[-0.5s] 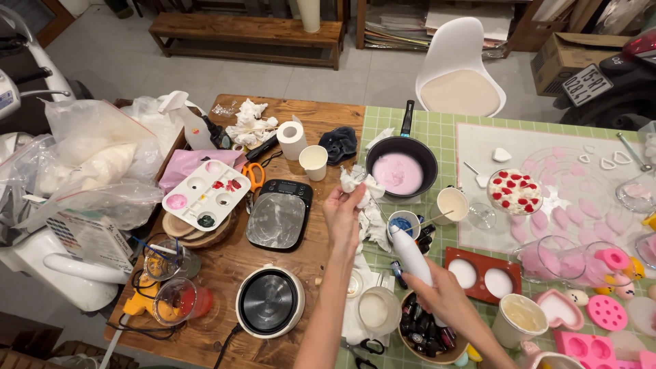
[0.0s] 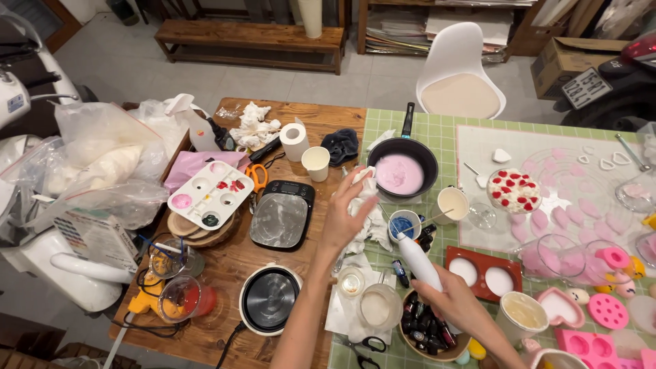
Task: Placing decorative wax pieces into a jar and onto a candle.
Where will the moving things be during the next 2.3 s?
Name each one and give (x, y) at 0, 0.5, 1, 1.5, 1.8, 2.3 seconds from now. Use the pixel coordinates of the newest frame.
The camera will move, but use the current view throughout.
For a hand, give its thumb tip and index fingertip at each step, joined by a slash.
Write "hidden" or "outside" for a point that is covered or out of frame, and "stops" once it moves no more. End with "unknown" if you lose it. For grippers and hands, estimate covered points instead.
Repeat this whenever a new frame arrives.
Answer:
white handheld electric frother: (418, 262) (419, 260) (427, 263) stops
left hand: (374, 198)/(372, 174) (369, 184)/(369, 181) (355, 175)/(359, 173) (360, 179)/(368, 174) (373, 191)/(378, 184) (358, 184)/(365, 171)
right hand: (414, 284)/(415, 280) (420, 282)/(430, 275) (430, 285)/(441, 273) (435, 287)/(445, 272) (432, 284)/(440, 272) (424, 280)/(427, 280)

